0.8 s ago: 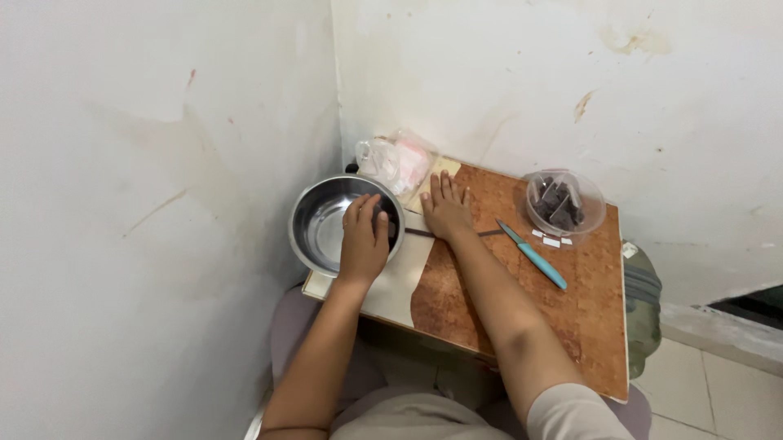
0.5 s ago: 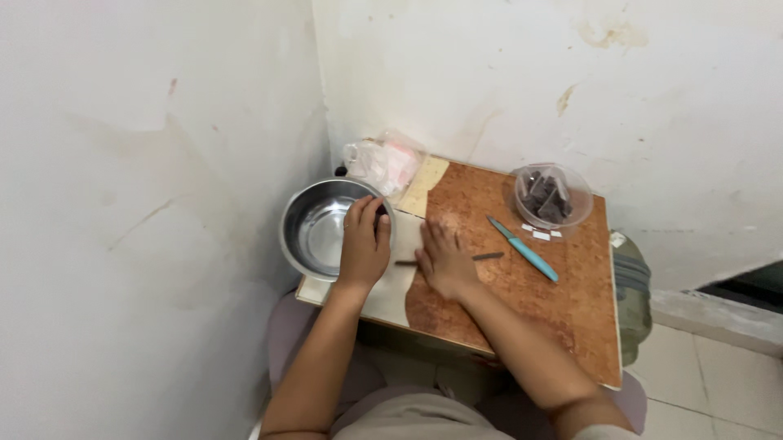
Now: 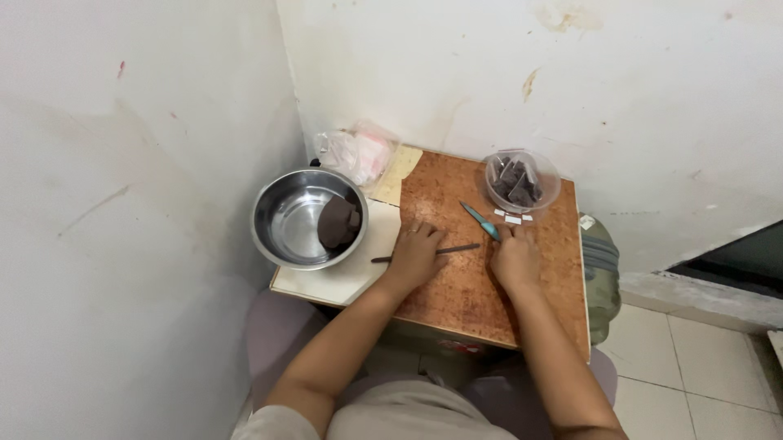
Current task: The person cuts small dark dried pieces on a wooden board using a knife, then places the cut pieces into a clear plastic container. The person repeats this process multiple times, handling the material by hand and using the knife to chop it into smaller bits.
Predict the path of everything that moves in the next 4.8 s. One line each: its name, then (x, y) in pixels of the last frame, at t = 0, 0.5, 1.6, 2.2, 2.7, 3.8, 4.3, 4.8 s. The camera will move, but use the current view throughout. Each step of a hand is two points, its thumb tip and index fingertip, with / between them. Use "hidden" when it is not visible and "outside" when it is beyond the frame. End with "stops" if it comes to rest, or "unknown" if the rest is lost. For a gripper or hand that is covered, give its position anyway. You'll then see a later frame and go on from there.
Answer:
knife with turquoise handle: (491, 229) (478, 216) (447, 208) (454, 219) (456, 210) (448, 225) (445, 215) (439, 218)
thin dark brown rolled strip: (426, 253) (424, 246) (405, 230) (404, 231) (405, 232) (400, 234) stops
left hand: (446, 257)/(446, 235) (449, 248)/(445, 236) (430, 207)/(433, 202) (430, 207)/(428, 203) (427, 211)/(425, 208) (423, 213)/(421, 209) stops
right hand: (495, 243)/(497, 227) (480, 219)/(483, 208) (449, 217)/(452, 214) (458, 227)/(459, 219) (460, 219)/(461, 213) (453, 234)/(453, 225) (448, 220)/(448, 215) (443, 227)/(444, 222)

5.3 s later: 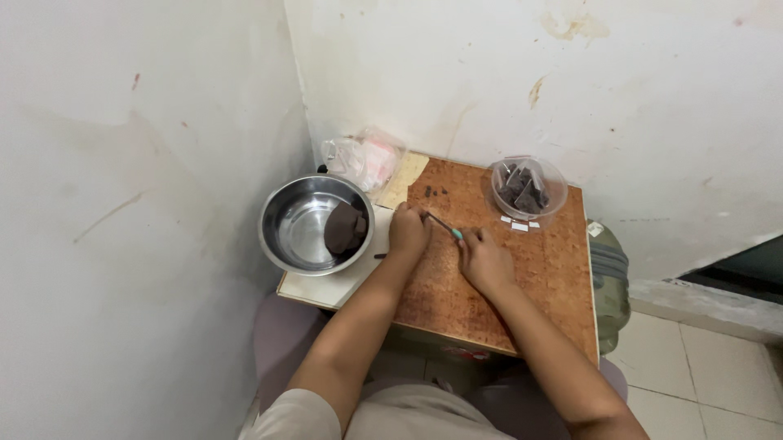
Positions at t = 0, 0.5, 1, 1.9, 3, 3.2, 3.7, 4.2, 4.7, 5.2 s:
knife with turquoise handle: (456, 233) (441, 208) (448, 228) (434, 214) (449, 234) (445, 235) (438, 230) (462, 225) (443, 212) (447, 228)
right hand: (460, 241)/(461, 234) (443, 217)/(446, 212) (451, 235)/(451, 226) (438, 223)/(440, 214) (454, 242)/(453, 234) (449, 242)/(448, 234) (443, 240)/(442, 228) (465, 236)/(467, 228) (445, 224)/(448, 214) (452, 239)/(454, 227)

